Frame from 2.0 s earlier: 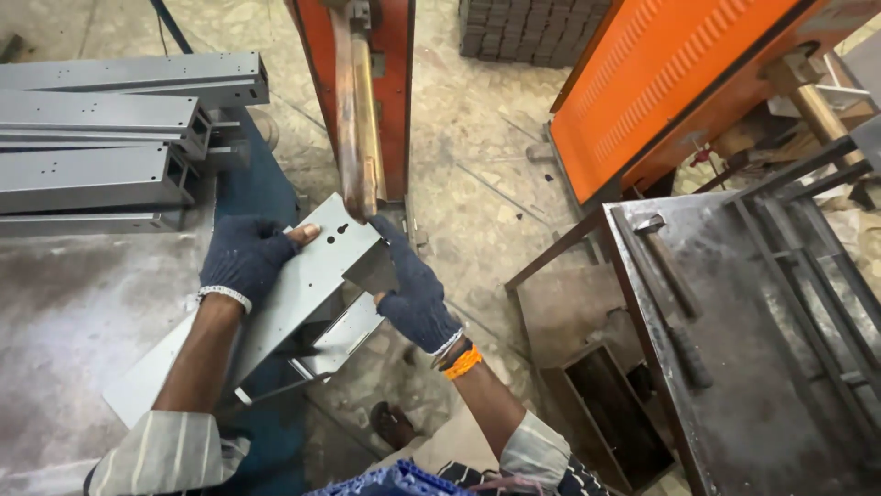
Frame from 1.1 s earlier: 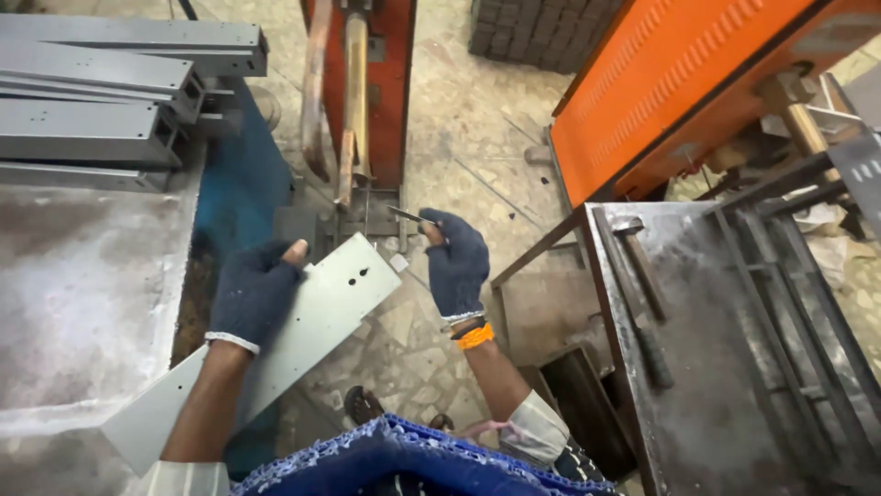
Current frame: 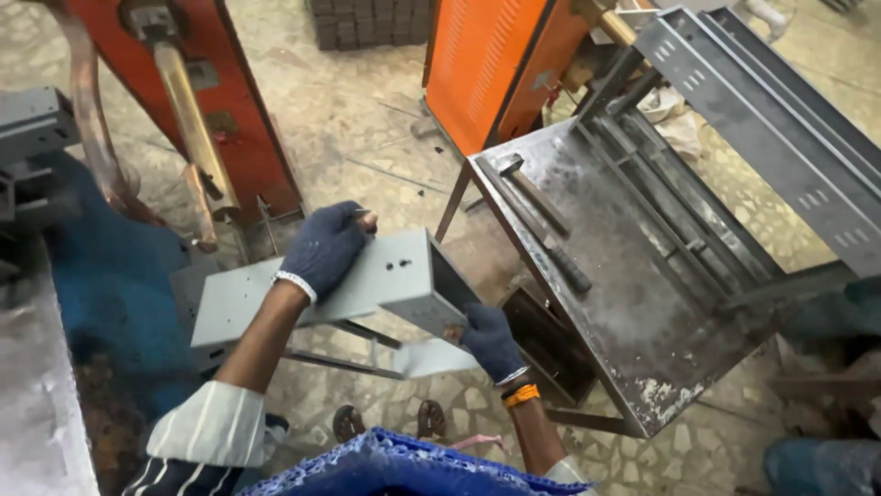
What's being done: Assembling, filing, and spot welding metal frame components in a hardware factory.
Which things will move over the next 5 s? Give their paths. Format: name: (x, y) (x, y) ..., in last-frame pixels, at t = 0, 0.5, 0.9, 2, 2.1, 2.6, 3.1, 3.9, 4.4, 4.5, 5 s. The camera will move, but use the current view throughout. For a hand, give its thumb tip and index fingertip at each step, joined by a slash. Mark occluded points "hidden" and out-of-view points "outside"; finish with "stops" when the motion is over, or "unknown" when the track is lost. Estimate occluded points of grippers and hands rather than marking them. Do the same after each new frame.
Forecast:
grey louvered metal frame: (351, 306) (482, 330) (640, 293) (776, 151) (775, 151) (607, 148) stops
long flat file with black handle: (533, 223) (533, 223) (533, 223) (533, 223) (533, 223) (533, 223) (521, 221) (255, 236) (194, 246) (193, 249) (174, 258)
small flat metal strip: (363, 212) hidden hidden hidden hidden (532, 213) hidden hidden hidden hidden hidden
left hand: (372, 219)/(369, 232) (410, 183)/(407, 184) (384, 207)/(387, 210) (529, 208)/(526, 224) (532, 207)/(529, 223) (545, 208)/(541, 223) (471, 222)/(472, 235) (74, 209)/(104, 217) outside/(27, 268) outside/(22, 269) outside/(8, 288)
right hand: (447, 331)/(456, 322) (509, 303)/(526, 314) (641, 223)/(673, 239) (690, 123)/(709, 100) (691, 123)/(706, 103) (661, 144)/(682, 115) (551, 251)/(556, 234) (368, 229)/(334, 199) (286, 219)/(263, 194) (280, 225)/(257, 197) (245, 233)/(225, 205)

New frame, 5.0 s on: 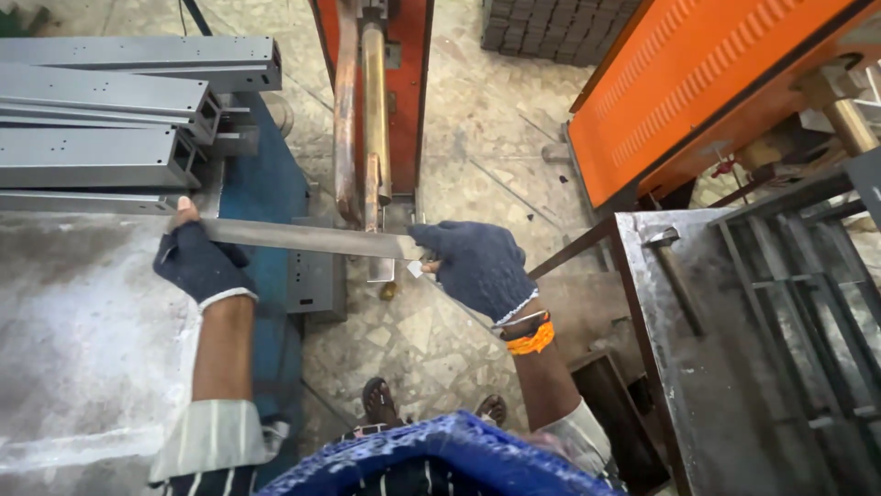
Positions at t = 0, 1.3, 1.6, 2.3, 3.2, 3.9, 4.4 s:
long flat file with black handle: (330, 241) (452, 235) (342, 258) (443, 224) (399, 214) (416, 229) (588, 246)
left hand: (183, 203)/(207, 232) (305, 220)/(313, 256) (179, 229)/(200, 263) (250, 187)/(265, 216) (328, 230)/(335, 242) (329, 269)/(337, 274) (428, 275)/(438, 276)
right hand: (419, 265)/(411, 232) (531, 252)/(543, 231) (426, 288)/(439, 260) (537, 257)/(544, 229) (528, 258)/(541, 234) (528, 295)/(531, 270) (598, 333)/(561, 332)

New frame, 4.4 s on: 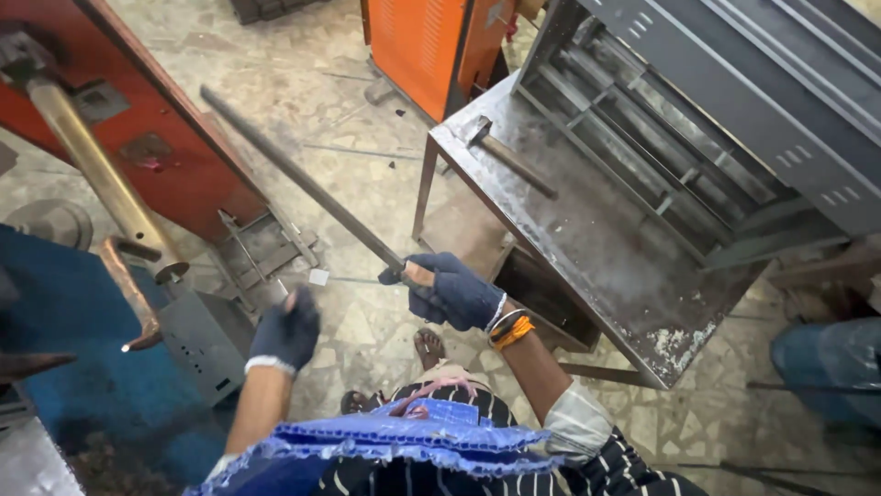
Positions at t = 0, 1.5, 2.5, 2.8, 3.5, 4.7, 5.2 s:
long flat file with black handle: (330, 204) (324, 200) (337, 258) (296, 246) (258, 241) (261, 145) (265, 131)
small flat metal strip: hidden hidden (345, 198) (348, 204) (268, 211) (314, 226) (326, 231)
left hand: (285, 298)/(296, 293) (233, 206)/(343, 156) (288, 200)/(375, 199) (259, 202)/(322, 183) (250, 198)/(260, 196) (270, 220)/(288, 199) (321, 241)/(333, 230)
right hand: (408, 268)/(389, 283) (394, 305)/(391, 282) (355, 230)/(360, 229) (361, 218)/(356, 232) (342, 315)/(345, 283) (324, 245)/(324, 219) (327, 229)/(321, 202)

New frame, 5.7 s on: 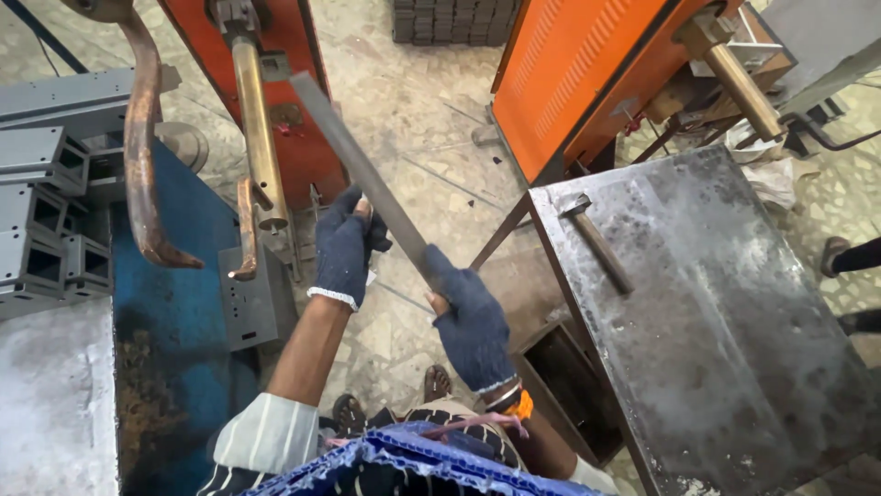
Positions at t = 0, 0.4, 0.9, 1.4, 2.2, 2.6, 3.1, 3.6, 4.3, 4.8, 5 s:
long flat file with black handle: (379, 196) (380, 181) (371, 166) (378, 166) (448, 227) (497, 252) (351, 221) (270, 270) (265, 279) (234, 282) (267, 270)
small flat metal strip: (363, 205) (387, 235) (373, 211) (377, 215) (395, 221) (401, 235) (192, 337) hidden hidden hidden hidden
left hand: (364, 201)/(370, 185) (374, 231)/(386, 219) (368, 214)/(375, 201) (368, 223)/(374, 212) (392, 231)/(399, 215) (400, 237)/(404, 241) (203, 314)/(226, 327) (150, 271)/(164, 288) (149, 286)/(158, 314) (126, 279)/(122, 317) (154, 273)/(162, 302)
right hand: (431, 296)/(433, 254) (433, 278)/(422, 233) (424, 263)/(415, 215) (418, 267)/(415, 216) (469, 291)/(476, 257) (514, 311)/(521, 283) (419, 299)/(406, 251) (371, 272)/(343, 235) (362, 280)/(332, 249) (341, 271)/(301, 241) (365, 255)/(329, 239)

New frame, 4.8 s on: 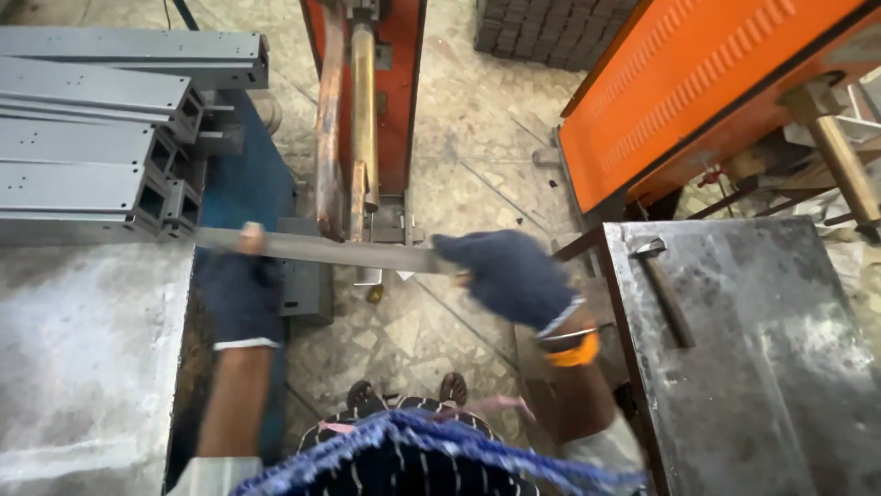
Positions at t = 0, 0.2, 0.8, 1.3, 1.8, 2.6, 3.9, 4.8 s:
long flat file with black handle: (351, 254) (392, 253) (433, 266) (368, 295) (333, 284) (246, 248) (305, 285) (668, 397)
left hand: (251, 227)/(241, 262) (275, 228)/(276, 256) (265, 219)/(253, 247) (240, 220)/(241, 243) (264, 225)/(270, 253) (233, 233)/(229, 247) (252, 224)/(242, 236) (510, 338)/(520, 329)
right hand: (457, 268)/(430, 231) (476, 256)/(446, 234) (495, 239)/(460, 211) (478, 240)/(448, 214) (471, 243)/(441, 230) (463, 252)/(443, 228) (447, 272)/(431, 247) (588, 430)/(602, 405)

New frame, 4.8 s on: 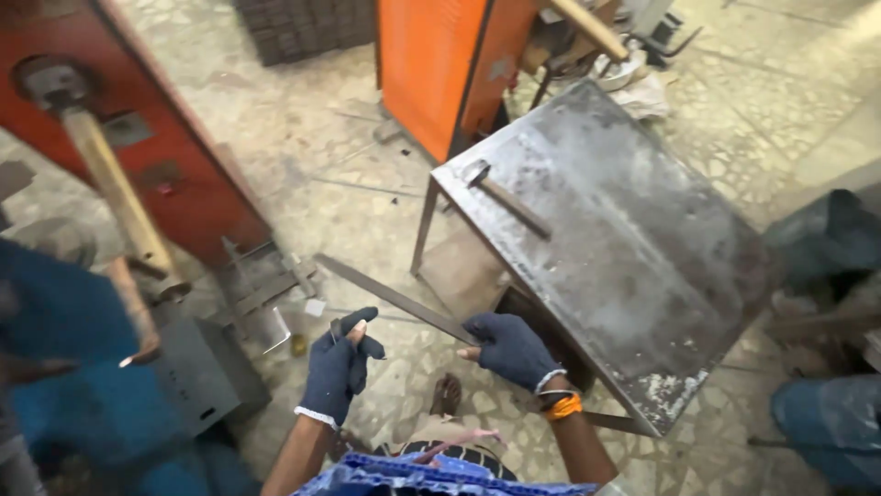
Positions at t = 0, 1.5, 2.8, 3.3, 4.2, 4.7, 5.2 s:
long flat file with black handle: (413, 307) (543, 192) (485, 222) stops
small flat metal strip: (336, 331) (409, 229) hidden hidden hidden hidden (282, 370)
grey louvered metal frame: outside outside outside outside outside (166, 460) (249, 368)
left hand: (359, 327)/(370, 312) (430, 220)/(441, 230) (112, 419)/(127, 437) outside (257, 392)/(253, 392) (342, 315)/(339, 339) (307, 347)/(333, 373)
right hand: (462, 359)/(467, 330) (497, 207)/(484, 197) (216, 405)/(238, 399) (233, 423)/(230, 409) (276, 377)/(271, 375) (330, 305)/(325, 324) (330, 312)/(302, 311)

